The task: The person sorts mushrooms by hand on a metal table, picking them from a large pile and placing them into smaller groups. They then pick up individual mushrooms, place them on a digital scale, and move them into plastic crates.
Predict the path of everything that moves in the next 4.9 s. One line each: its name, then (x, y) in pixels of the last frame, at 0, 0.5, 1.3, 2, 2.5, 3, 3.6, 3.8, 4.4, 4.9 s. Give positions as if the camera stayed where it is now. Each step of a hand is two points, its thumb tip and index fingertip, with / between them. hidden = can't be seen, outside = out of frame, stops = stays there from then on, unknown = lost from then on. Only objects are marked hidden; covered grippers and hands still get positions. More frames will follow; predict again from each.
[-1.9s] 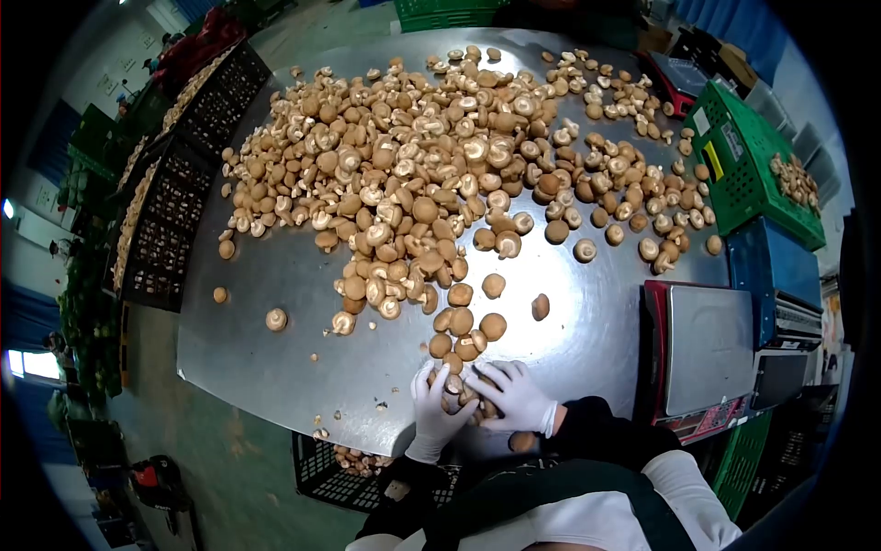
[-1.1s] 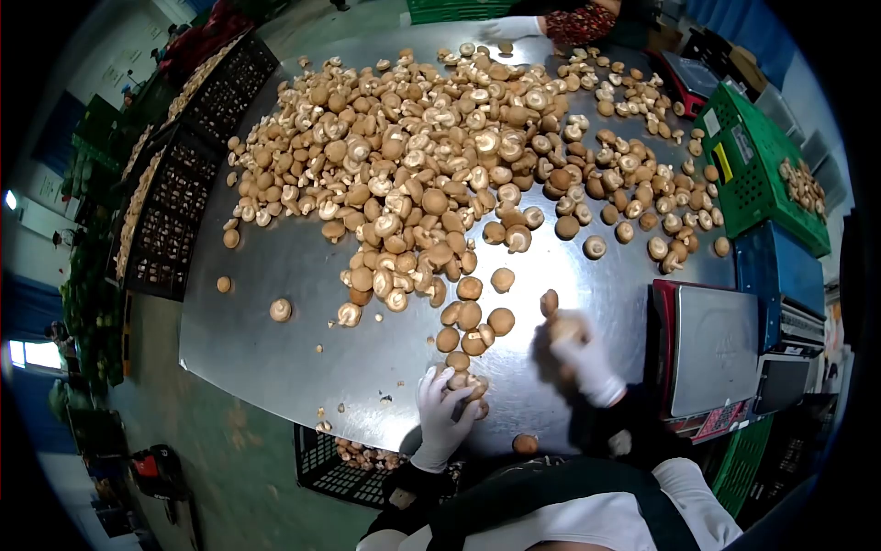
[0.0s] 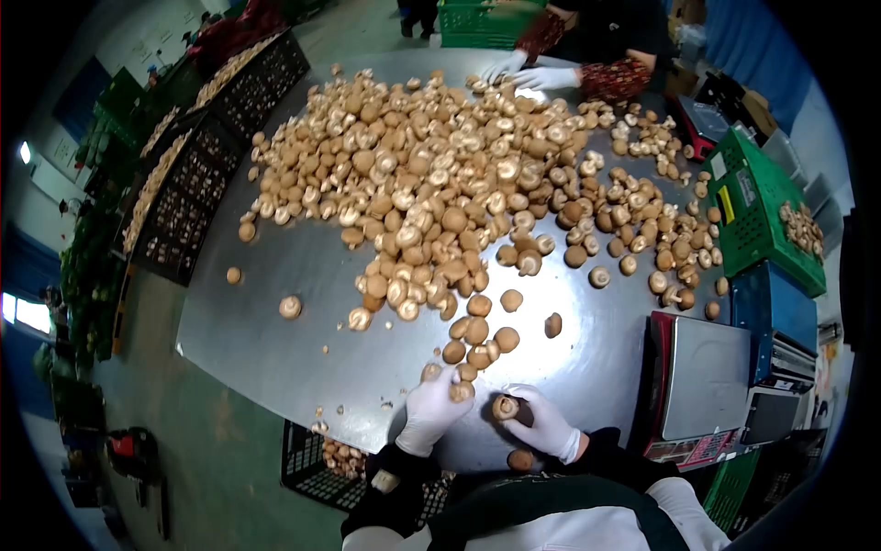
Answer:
small handful of mushrooms: (460, 391) (447, 450) hidden hidden hidden hidden hidden hidden hidden hidden
small handful of mushrooms: hidden (441, 393) (463, 394) (520, 410) hidden hidden hidden hidden hidden hidden
bunch of brown mushrooms: (478, 337) (478, 337) (478, 337) (478, 337) (478, 337) (488, 336) (628, 257) hidden hidden hidden
left hand: (465, 395)/(456, 380) (430, 447)/(445, 431) (451, 408)/(435, 362) (522, 430)/(517, 376) (478, 372)/(446, 310) (487, 370)/(481, 299) (634, 274)/(604, 231) (613, 260)/(590, 207) (491, 292)/(487, 260) (486, 312)/(483, 284)
right hand: (503, 425)/(505, 395) (483, 467)/(481, 434) (479, 408)/(474, 379) (524, 378)/(503, 383) (595, 298)/(598, 277) (497, 353)/(485, 295) (656, 279)/(646, 264) (680, 262)/(667, 257) (536, 256)/(534, 241) (643, 205)/(657, 183)

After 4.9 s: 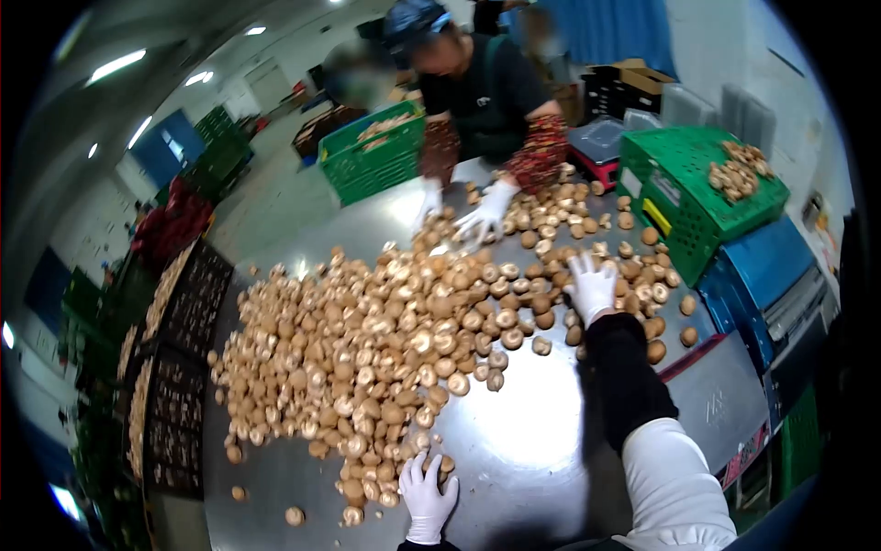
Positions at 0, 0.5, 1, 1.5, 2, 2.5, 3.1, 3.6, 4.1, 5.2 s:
bunch of brown mushrooms: hidden (418, 473) (454, 475) (467, 493) (481, 508) stops
brown mushroom: hidden hidden hidden hidden (382, 484) (385, 486) (445, 495) outside outside hidden
left hand: (453, 478)/(439, 459) (383, 460)/(349, 448) (485, 506)/(460, 482) (463, 519)/(437, 503) (422, 503)/(413, 488) (397, 490)/(391, 486) (466, 502)/(461, 501) (423, 548)/(432, 538) outside outside
right hand: (571, 289)/(575, 258) (408, 434)/(401, 403) (486, 491)/(469, 464) (470, 510)/(456, 477) (512, 532)/(497, 513) (544, 494)/(538, 483) (482, 461)/(478, 446) (468, 474)/(453, 478) (414, 504)/(405, 496) (526, 470)/(518, 451)

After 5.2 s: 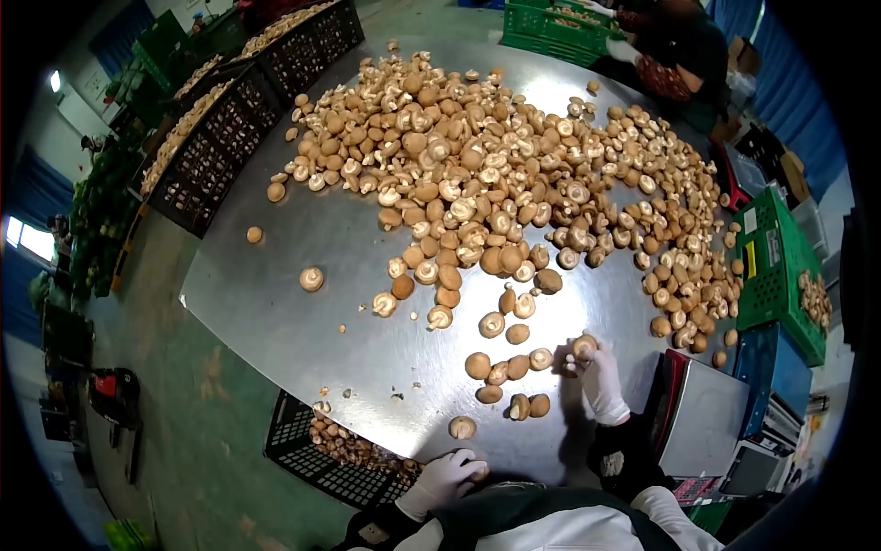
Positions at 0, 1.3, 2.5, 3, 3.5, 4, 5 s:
bunch of brown mushrooms: (498, 372) (706, 289) hidden hidden hidden hidden hidden
round mushroom with pale stem: (463, 427) (486, 435) hidden hidden hidden hidden hidden
bunch of brown mushrooms: (509, 315) (509, 315) (507, 315) (538, 313) (693, 249) hidden hidden
left hand: (473, 482)/(486, 465) (493, 442)/(495, 412) (501, 325)/(498, 293) (537, 324)/(548, 296) (692, 228)/(681, 199) (431, 419)/(425, 377) (416, 371)/(397, 339)
right hand: (585, 351)/(583, 331) (733, 283)/(706, 274) (535, 369)/(539, 342) (536, 342)/(559, 299) (713, 280)/(703, 271) (551, 364)/(553, 346) (555, 295)/(562, 279)

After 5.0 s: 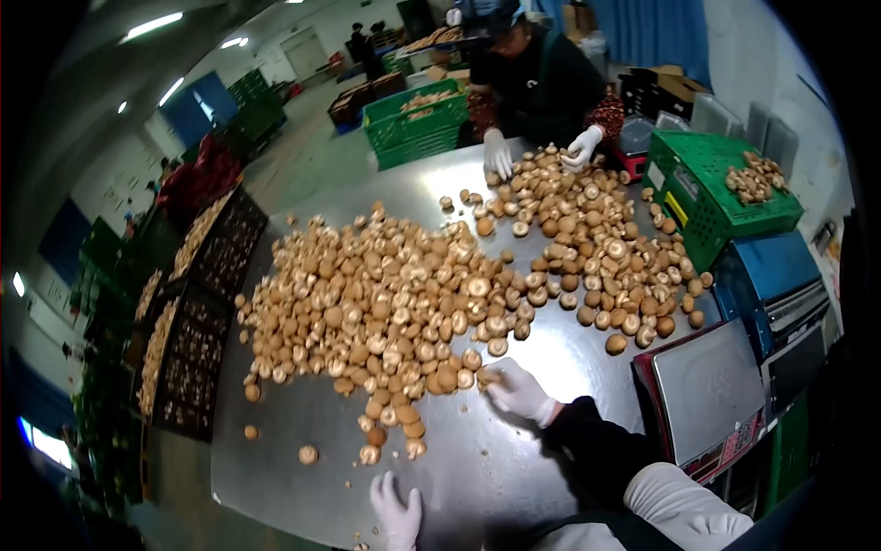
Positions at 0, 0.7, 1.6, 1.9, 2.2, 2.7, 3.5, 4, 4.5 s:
heap of brown mushrooms: (482, 337) (494, 320) (397, 417) (413, 416) (413, 416) (413, 416) (413, 416) hidden hidden
brown mushroom: hidden hidden hidden (504, 477) (504, 477) (504, 477) (441, 543) hidden hidden
bunch of brown mushrooms: hidden hidden hidden hidden hidden hidden hidden (413, 446) (453, 459)
left hand: (416, 494)/(387, 477) (314, 417)/(311, 406) (329, 418)/(322, 402) (328, 434)/(325, 416) (324, 436)/(323, 419) (318, 443)/(307, 424) outside/(314, 542) (410, 454)/(382, 440) (481, 482)/(459, 466)
right hand: (491, 387)/(491, 372) (529, 261)/(524, 251) (402, 392)/(391, 369) (501, 297)/(498, 291) (545, 272)/(543, 267) (585, 283)/(583, 274) (454, 544)/(440, 528) (425, 443)/(406, 410) (474, 461)/(445, 439)

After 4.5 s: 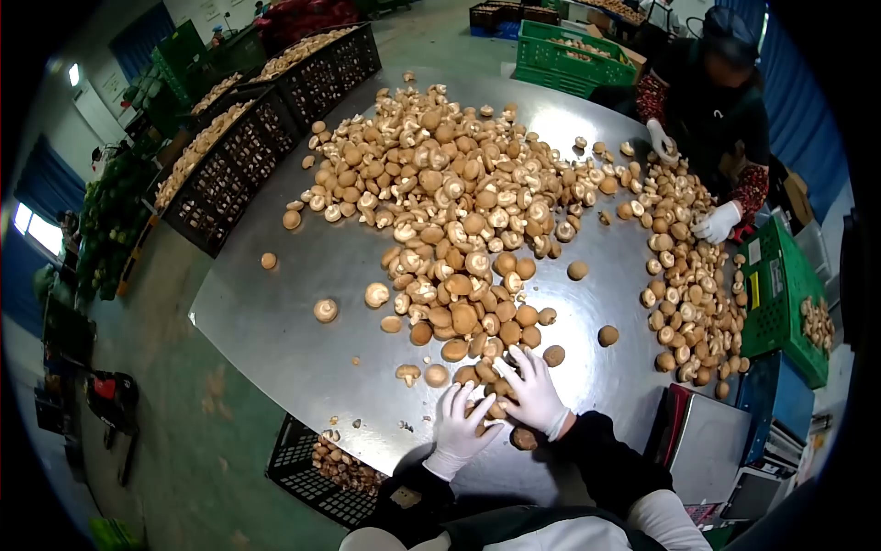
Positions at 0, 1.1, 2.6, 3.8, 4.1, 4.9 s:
bunch of brown mushrooms: (487, 386) (492, 372) (486, 373) (649, 338) (694, 327) hidden
left hand: (497, 423)/(490, 396) (492, 410)/(477, 378) (483, 407)/(476, 366) (657, 303)/(658, 306) (656, 264)/(643, 258) (482, 437)/(483, 417)
right hand: (505, 399)/(496, 362) (661, 322)/(649, 313) (511, 392)/(506, 353) (675, 349)/(669, 340) (705, 343)/(695, 337) (506, 447)/(501, 424)

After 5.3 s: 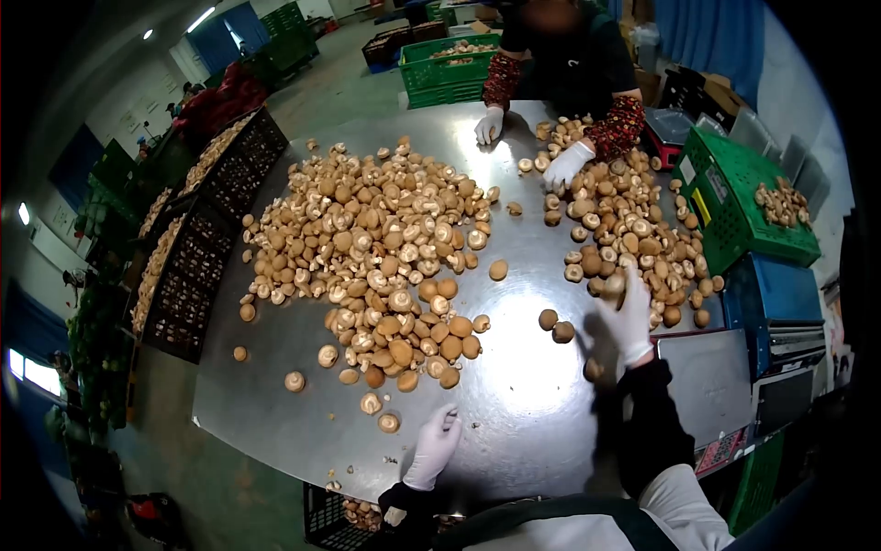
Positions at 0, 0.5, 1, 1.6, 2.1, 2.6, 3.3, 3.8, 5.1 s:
small handful of mushrooms: (556, 326) (556, 326) (556, 326) (576, 300) hidden hidden hidden hidden hidden
bunch of brown mushrooms: hidden hidden hidden (432, 351) (422, 350) (448, 387) (456, 370) (457, 376) (567, 349)
small handful of mushrooms: hidden hidden hidden hidden hidden hidden hidden (462, 452) (455, 421)
left hand: (457, 421)/(457, 406) (498, 383)/(491, 363) (489, 432)/(489, 424) (398, 444)/(391, 433) (397, 337)/(372, 317) (445, 422)/(434, 401) (457, 469)/(441, 452) (480, 457)/(459, 431) (429, 408)/(457, 398)
right hand: (601, 294)/(625, 267) (491, 331)/(479, 312) (506, 395)/(504, 382) (548, 321)/(545, 308) (433, 330)/(429, 302) (479, 404)/(470, 378) (418, 465)/(405, 435) (463, 389)/(461, 352) (577, 317)/(565, 325)

